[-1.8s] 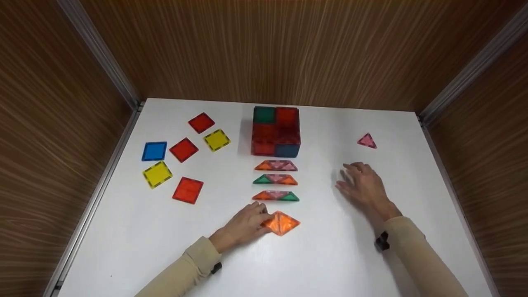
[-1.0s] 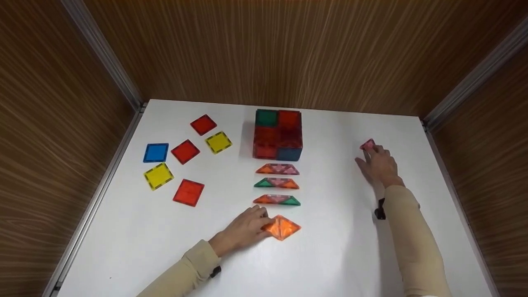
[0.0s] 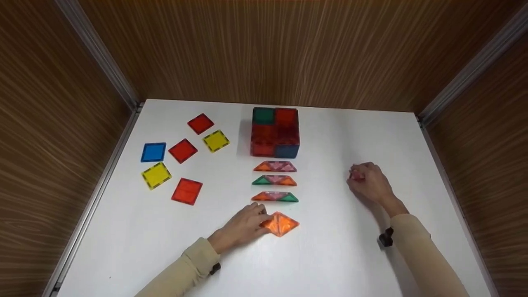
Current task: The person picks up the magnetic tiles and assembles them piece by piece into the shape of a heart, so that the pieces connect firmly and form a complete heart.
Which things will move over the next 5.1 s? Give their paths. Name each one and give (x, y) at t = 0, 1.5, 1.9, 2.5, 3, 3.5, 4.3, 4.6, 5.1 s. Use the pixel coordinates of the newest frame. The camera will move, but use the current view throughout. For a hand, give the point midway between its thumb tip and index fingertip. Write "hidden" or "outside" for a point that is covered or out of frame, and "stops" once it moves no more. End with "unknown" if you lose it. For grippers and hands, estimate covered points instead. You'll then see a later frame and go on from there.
pink triangle tile: (357, 176) (296, 224) (295, 224) (294, 221) (297, 217) (294, 216) (290, 216) stops
pair of orange triangle tiles: (279, 224) (282, 229) (282, 228) (280, 222) (278, 218) (276, 215) (270, 215) stops
red square tile: (186, 191) (186, 191) (186, 191) (186, 191) (186, 191) (186, 191) (191, 192) (191, 197) (203, 200)
left hand: (277, 222) (284, 227) (282, 228) (277, 221) (274, 218) (270, 215) (206, 188) (201, 194) (213, 198)
right hand: (354, 173) (298, 229) (298, 231) (300, 226) (300, 218) stops

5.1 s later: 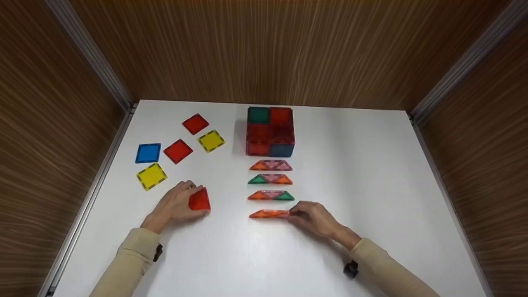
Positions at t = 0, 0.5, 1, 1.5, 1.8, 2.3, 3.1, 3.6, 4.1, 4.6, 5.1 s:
pink triangle tile: (285, 214) (275, 217) (271, 219) (277, 220) (281, 219) stops
pair of orange triangle tiles: (266, 214) (255, 217) (251, 220) (256, 219) (260, 217) stops
orange-pink-green tile trapezoid: (271, 196) (271, 196) (271, 196) (271, 196) (270, 195) (269, 194) (270, 193) (270, 193) (269, 193) (274, 193) (284, 194)
red square tile: (199, 200) (230, 202) (237, 205) (240, 203) (245, 201) stops
red square tile: (177, 151) (177, 151) (177, 151) (177, 151) (177, 151) (177, 151) (181, 148) (181, 151) (200, 161) (256, 186) (268, 202)
left hand: (209, 198) (240, 200) (248, 204) (251, 202) (256, 201) (259, 200) (198, 153) (192, 152) (209, 164) (262, 191) (275, 206)
right hand: (293, 215) (283, 218) (279, 219) (296, 196) stops

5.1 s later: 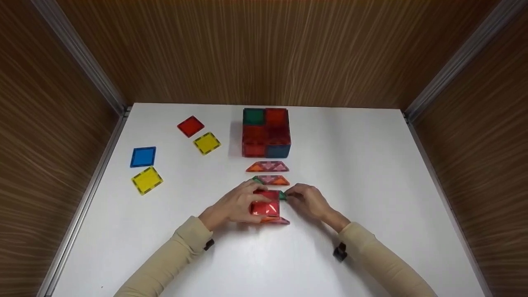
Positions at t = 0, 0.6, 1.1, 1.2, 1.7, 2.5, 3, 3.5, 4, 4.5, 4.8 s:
yellow square tile: (147, 181) (147, 181) (147, 181) (147, 181) (150, 181) (193, 181) (241, 182) (272, 192) (279, 197) (285, 201) (287, 206)
left hand: (272, 208) (269, 206) (194, 177) (184, 177) (156, 179) (198, 183) (245, 184) (276, 195) (281, 196) (282, 197) (262, 199)

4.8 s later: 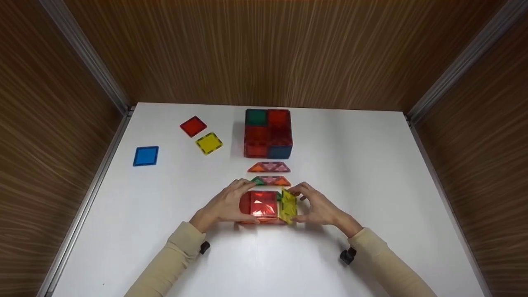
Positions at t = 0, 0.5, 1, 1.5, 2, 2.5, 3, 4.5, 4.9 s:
pink triangle tile: (279, 221) (281, 221) (299, 225) hidden hidden hidden hidden hidden hidden
pair of orange triangle tiles: (262, 220) (263, 221) (281, 224) hidden hidden hidden hidden hidden hidden
orange-pink-green tile trapezoid: (279, 196) hidden hidden hidden (291, 198) (298, 204) (313, 202) (329, 173) (327, 159)
red square tile: (244, 205) (246, 206) (263, 210) (268, 213) (271, 212) (283, 222) (300, 220) (320, 195) (320, 180)
red square tile: (264, 204) (266, 203) (283, 208) (289, 212) (293, 215) (305, 222) (320, 217) hidden hidden
yellow square tile: (288, 205) (285, 206) (301, 208) (307, 211) (313, 211) (322, 208) hidden hidden hidden
left hand: (263, 200) (261, 204) (277, 208) (281, 211) (280, 202) (289, 205) (301, 207) (271, 143) (263, 138)
right hand: (293, 204) (288, 207) (304, 203) (302, 200) (308, 201) (316, 202) (329, 196) (338, 183) (337, 169)

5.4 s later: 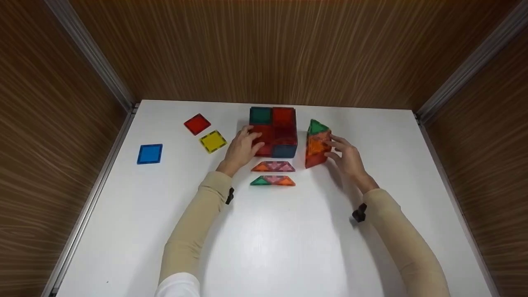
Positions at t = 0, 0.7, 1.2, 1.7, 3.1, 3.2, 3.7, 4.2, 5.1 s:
orange-pink-green tile trapezoid: (318, 139) (304, 125) stops
red square tile: (315, 160) (305, 148) stops
yellow square tile: (213, 141) (213, 141) (213, 141) (213, 141) (216, 141) (217, 142) (215, 154) (217, 161) (244, 172)
left hand: (267, 137) (267, 136) (267, 137) (247, 142) (223, 144) (223, 144) (219, 153) (222, 161) (250, 173)
right hand: (330, 146) (315, 133) (315, 137) (310, 151) (293, 165) (294, 165) (294, 165) (294, 165) (284, 164)

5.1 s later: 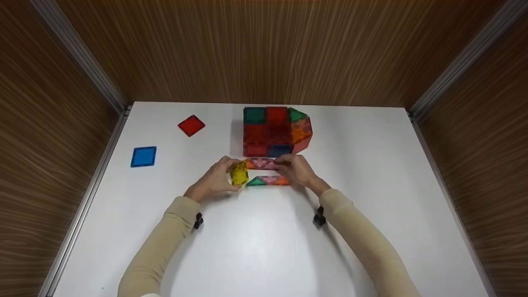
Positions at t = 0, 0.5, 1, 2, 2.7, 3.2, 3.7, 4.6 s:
green-pink-orange tile trapezoid: (269, 181) (269, 181) (269, 184) (268, 193) (268, 184) (266, 182) (262, 186) (263, 188)
left hand: (245, 174) (247, 174) (247, 174) (247, 174) (247, 174) (249, 174) (249, 174) (229, 166)
right hand: (279, 164) (279, 162) (288, 173) (280, 194) (283, 181) (278, 178) (276, 180) (281, 185)

